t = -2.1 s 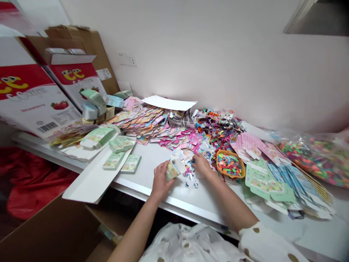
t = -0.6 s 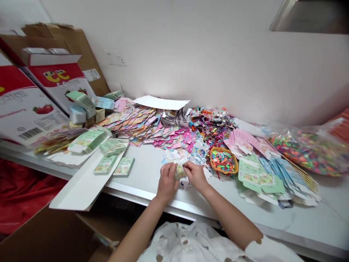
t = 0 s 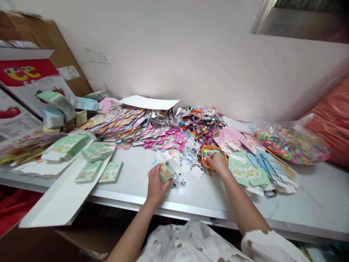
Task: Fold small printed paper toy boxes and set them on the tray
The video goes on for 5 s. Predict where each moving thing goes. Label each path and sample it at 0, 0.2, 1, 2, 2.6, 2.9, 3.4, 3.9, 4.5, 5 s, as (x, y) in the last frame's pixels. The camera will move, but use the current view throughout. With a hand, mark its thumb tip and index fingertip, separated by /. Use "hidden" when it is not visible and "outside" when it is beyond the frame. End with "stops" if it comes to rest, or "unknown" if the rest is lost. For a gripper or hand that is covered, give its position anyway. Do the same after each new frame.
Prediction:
green printed paper toy box: (166, 173) (169, 173) (170, 171) (169, 169) (165, 165) (167, 165) (170, 163) (163, 171) (156, 177) (157, 179)
small dark ring trinket: hidden hidden hidden hidden hidden hidden (180, 144) (165, 164) hidden hidden
left hand: (170, 177)/(163, 164) (172, 178)/(165, 164) (173, 177)/(167, 163) (173, 173)/(165, 161) (171, 168)/(162, 157) (171, 170)/(163, 158) (174, 166)/(165, 157) (169, 174)/(158, 165) (162, 177)/(151, 171) (150, 179)/(157, 174)
right hand: (206, 158)/(207, 160) (209, 157)/(208, 159) (212, 156)/(213, 158) (193, 146)/(191, 148) (200, 134)/(199, 136) (196, 140)/(196, 141) (179, 145)/(180, 145) (169, 167)/(166, 167) (158, 179)/(156, 177) (159, 175)/(159, 171)

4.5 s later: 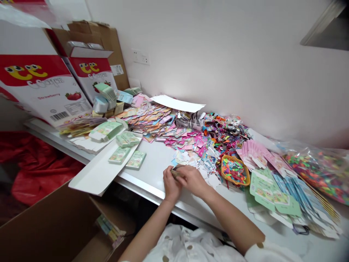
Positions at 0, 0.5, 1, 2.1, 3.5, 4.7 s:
green printed paper toy box: (177, 173) (178, 175) (178, 174) (177, 179) (181, 177) (154, 156)
left hand: (181, 175)/(172, 166) (172, 173)/(177, 171) (174, 173)/(176, 172) (173, 175)/(173, 171) (182, 179)/(184, 176) (157, 164)/(152, 151)
right hand: (180, 175)/(179, 173) (181, 172)/(180, 168) (182, 172)/(180, 167) (181, 174)/(177, 171) (182, 181)/(179, 176) (188, 179)/(185, 178)

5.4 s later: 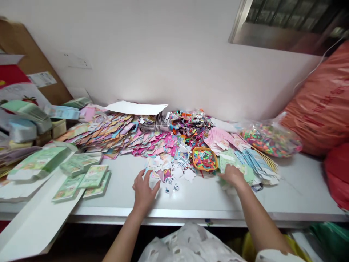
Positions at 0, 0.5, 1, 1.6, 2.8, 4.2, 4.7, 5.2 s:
green printed paper toy box: (234, 164) (170, 178) (150, 182) (149, 182) (139, 196) (136, 200) (138, 202) (138, 204)
left hand: (157, 180)/(152, 171) (167, 188)/(169, 168) (151, 180)/(151, 171) (149, 184)/(150, 174) unknown
right hand: (221, 172)/(228, 168) (181, 170)/(178, 173) (157, 185)/(156, 178) (153, 191)/(158, 181) (152, 182)/(148, 190) (147, 189)/(143, 186) (150, 191)/(144, 188) (149, 193)/(144, 190)

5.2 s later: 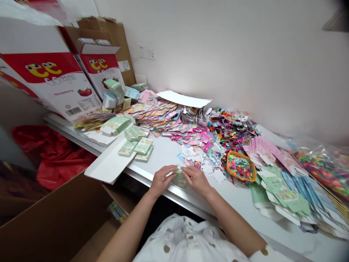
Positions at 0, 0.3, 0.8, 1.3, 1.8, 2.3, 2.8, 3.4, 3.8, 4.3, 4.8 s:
green printed paper toy box: (179, 177) (179, 178) (180, 171) (182, 170) (182, 170) (182, 171) (180, 169) (187, 182) (190, 172) (177, 168) (174, 167)
left hand: (176, 174)/(178, 169) (176, 175)/(178, 168) (175, 168)/(176, 165) (178, 168)/(179, 166) (181, 170)/(185, 168) (182, 168)/(184, 168) (178, 174)/(180, 162) (189, 184)/(187, 163) (191, 180)/(190, 161) (181, 173)/(176, 155) (179, 172)/(175, 153)
right hand: (184, 173)/(179, 169) (184, 172)/(180, 169) (183, 172)/(180, 161) (184, 170)/(182, 160) (176, 177)/(182, 164) (179, 176)/(181, 167) (179, 175)/(181, 165) (187, 166)/(181, 171) (195, 170)/(191, 167) (195, 149)/(196, 150) (203, 145)/(204, 148)

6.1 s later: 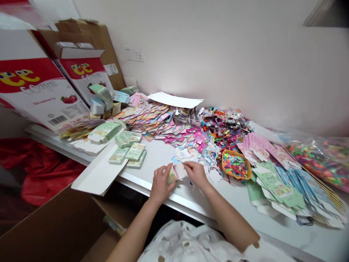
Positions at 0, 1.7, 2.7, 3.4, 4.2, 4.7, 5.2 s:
green printed paper toy box: (173, 175) (190, 170) (197, 171) (185, 162) (191, 165) (186, 166) (176, 171)
pink printed card: (180, 171) (193, 168) hidden (187, 158) hidden hidden hidden
small red trinket: hidden hidden hidden (223, 125) (198, 158) hidden hidden
left hand: (175, 181)/(173, 163) (190, 178)/(189, 160) (198, 177)/(195, 162) (188, 167)/(182, 154) (196, 170)/(189, 155) (190, 170)/(183, 157) (182, 174)/(169, 162)

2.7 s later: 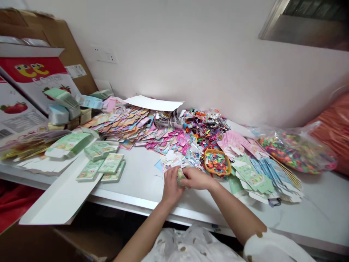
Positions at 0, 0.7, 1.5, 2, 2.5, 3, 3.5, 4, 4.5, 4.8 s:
green printed paper toy box: (181, 177) (168, 169) (174, 171) (169, 173) (158, 180) (156, 183) (156, 186) (155, 187) (161, 183) (163, 180)
small red trinket: hidden (204, 127) (180, 164) hidden hidden hidden hidden hidden hidden hidden
left hand: (182, 182)/(178, 167) (172, 173)/(165, 161) (180, 175)/(171, 161) (174, 176)/(165, 164) (165, 182)/(151, 171) (151, 181)/(152, 175) (152, 185)/(155, 181) (152, 186)/(155, 183) (156, 186)/(159, 181) (161, 181)/(161, 180)
right hand: (183, 178)/(180, 178) (204, 127)/(203, 128) (179, 158)/(178, 159) (173, 170)/(169, 169) (164, 173)/(161, 174) (160, 177)/(156, 173) (159, 183)/(155, 178) (160, 183)/(155, 180) (162, 186)/(159, 176) (163, 184)/(161, 175)

